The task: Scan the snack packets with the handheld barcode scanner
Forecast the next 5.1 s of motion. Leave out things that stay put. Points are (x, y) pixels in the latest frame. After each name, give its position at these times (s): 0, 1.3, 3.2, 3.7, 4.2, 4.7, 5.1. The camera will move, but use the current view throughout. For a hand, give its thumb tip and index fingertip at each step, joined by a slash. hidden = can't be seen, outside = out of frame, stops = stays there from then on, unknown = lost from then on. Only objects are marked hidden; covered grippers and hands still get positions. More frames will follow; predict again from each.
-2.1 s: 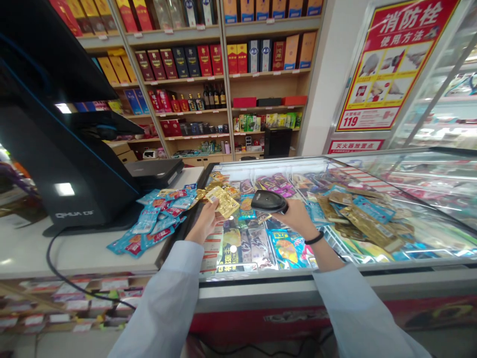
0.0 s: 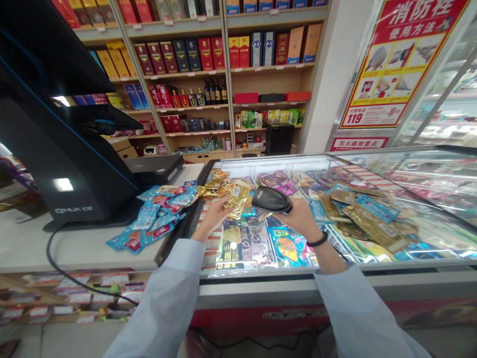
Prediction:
black handheld barcode scanner: (271, 200) (271, 195) (363, 193) (280, 188) (270, 202) (269, 204) (277, 199)
gold snack packet: (238, 199) (232, 194) hidden (355, 200) stops
gold snack packet: hidden hidden hidden hidden (210, 192) (211, 191) (229, 191)
left hand: (237, 212)/(236, 197) (233, 205)/(230, 195) (268, 176)/(270, 176) (209, 194)/(211, 193) (206, 196)/(209, 193) (208, 193)/(211, 193) (224, 188)/(227, 191)
right hand: (273, 211)/(273, 202) (273, 206)/(275, 200) (359, 206)/(367, 208) (282, 200)/(285, 197) (271, 211)/(274, 208) (271, 214)/(274, 210) (277, 209)/(280, 205)

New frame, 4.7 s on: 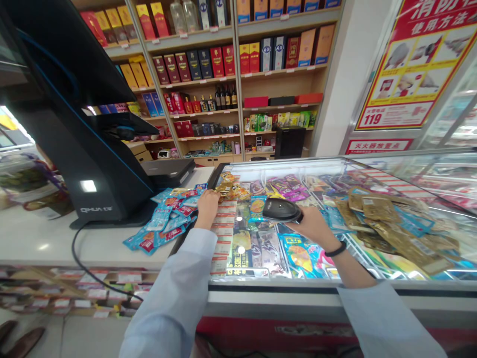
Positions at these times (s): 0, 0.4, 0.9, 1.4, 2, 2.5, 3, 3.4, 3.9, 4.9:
black handheld barcode scanner: (282, 210) (290, 204) (286, 211) (286, 211) (286, 211) (286, 209) (286, 207) (299, 202) (410, 204) (457, 226)
gold snack packet: (221, 194) (239, 195) (242, 196) (241, 199) (241, 199) (241, 199) (247, 201) (258, 199) (346, 198) (390, 212)
left hand: (218, 196)/(222, 197) (235, 192)/(238, 195) (240, 195)/(241, 196) (239, 196)/(240, 197) (238, 196)/(239, 197) (238, 196)/(239, 197) (244, 198)/(242, 198) (252, 195)/(251, 197) (329, 193)/(323, 197) (365, 201)/(360, 200)
right hand: (284, 220)/(286, 216) (290, 215)/(293, 211) (287, 221)/(287, 215) (288, 221)/(288, 214) (288, 221)/(288, 214) (288, 221)/(290, 214) (290, 219)/(292, 214) (303, 214)/(307, 211) (405, 220)/(407, 217) (447, 240)/(456, 244)

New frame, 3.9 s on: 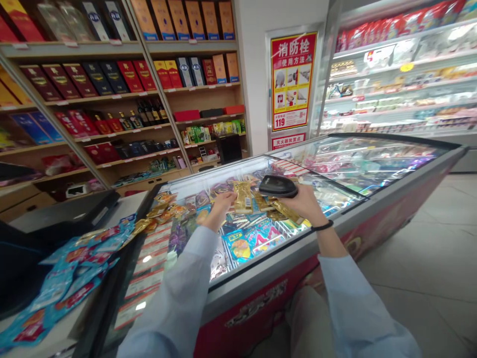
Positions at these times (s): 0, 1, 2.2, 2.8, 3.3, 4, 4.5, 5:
black handheld barcode scanner: (278, 186) (303, 192) (193, 221) (202, 217) stops
gold snack packet: (243, 194) (275, 193) (269, 197) stops
gold snack packet: hidden hidden hidden (184, 227) (187, 234) (181, 215) (176, 214) (174, 214)
left hand: (240, 191)/(240, 195) (267, 189)/(266, 189) (134, 240)/(136, 230) (172, 226)/(171, 226) (177, 233)/(172, 235) (159, 218)/(160, 220) (155, 217)/(155, 220) (154, 217)/(154, 219)
right hand: (277, 197)/(280, 194) (301, 201)/(307, 202) (199, 226)/(202, 222) (205, 224)/(208, 221) (205, 226)/(210, 225) (205, 224)/(208, 218) stops

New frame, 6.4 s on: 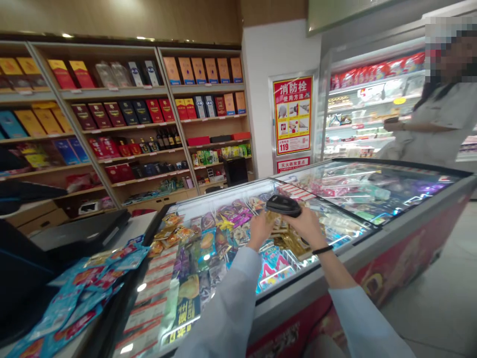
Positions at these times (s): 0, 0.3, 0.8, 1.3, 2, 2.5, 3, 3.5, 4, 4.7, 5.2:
black handheld barcode scanner: (283, 206) (290, 209) (279, 206) (236, 211) (199, 240) (201, 241) (202, 239) stops
gold snack packet: hidden hidden hidden hidden hidden (156, 244) (165, 246) (164, 243) (166, 235) stops
left hand: (276, 220)/(272, 213) (277, 221)/(274, 217) (257, 209)/(253, 204) (171, 230)/(166, 225) (156, 255)/(155, 245) (157, 254)/(161, 259) (157, 250)/(158, 251) (157, 240)/(158, 243) (168, 241)/(166, 236) stops
right hand: (283, 214)/(288, 215) (288, 215)/(293, 217) (279, 215)/(284, 217) (235, 219)/(239, 215) (199, 249)/(204, 246) (201, 250)/(206, 244) stops

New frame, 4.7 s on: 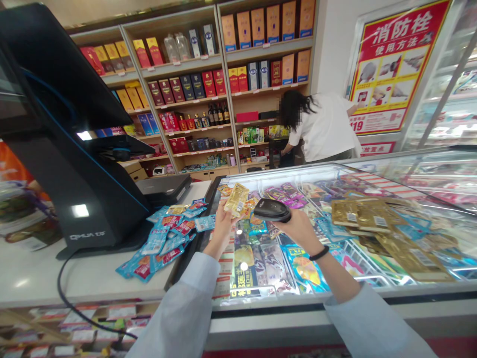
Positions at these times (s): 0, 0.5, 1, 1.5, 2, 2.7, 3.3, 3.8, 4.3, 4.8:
black handheld barcode scanner: (272, 211) (270, 211) (297, 203) (386, 203) (430, 207) (365, 198) (273, 209) (274, 213) (272, 217) (277, 213)
gold snack packet: (236, 200) (237, 201) (260, 200) (343, 210) (371, 209) (372, 212) stops
left hand: (233, 207)/(229, 200) (232, 207)/(228, 200) (252, 205)/(250, 196) (330, 213)/(328, 198) (379, 218)/(365, 208) (263, 186)/(267, 187) (230, 208)/(224, 210) (226, 207)/(226, 209) (220, 209)/(222, 211) (218, 207)/(220, 208)
right hand: (270, 219)/(274, 215) (269, 221)/(273, 217) (299, 216)/(303, 215) (379, 213)/(386, 227) (424, 218)/(424, 231) (360, 208)/(369, 214) (276, 219)/(281, 221) (276, 221)/(280, 220) (276, 227)/(277, 226) (277, 222)/(279, 219)

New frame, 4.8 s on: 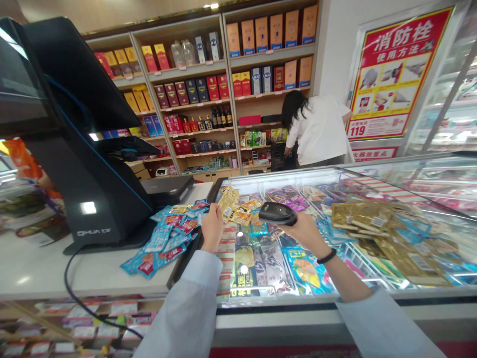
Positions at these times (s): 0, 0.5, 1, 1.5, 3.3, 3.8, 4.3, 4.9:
black handheld barcode scanner: (277, 214) (279, 212) (279, 212) (277, 216) (314, 206) (393, 209) (404, 215) (373, 208)
gold snack packet: (228, 201) (230, 201) (233, 202) (237, 203) (266, 212) (348, 217) (349, 215) hidden
left hand: (220, 207)/(221, 209) (221, 208)/(222, 209) (224, 209)/(226, 210) (229, 209)/(230, 210) (260, 210)/(258, 213) (345, 213)/(343, 214) (367, 223)/(349, 214) (315, 204)/(309, 197)
right hand: (278, 223)/(279, 220) (278, 222)/(280, 216) (279, 223)/(281, 219) (279, 226)/(277, 219) (317, 220)/(320, 219) (388, 221)/(393, 231) (399, 226)/(405, 238) (366, 222)/(376, 233)

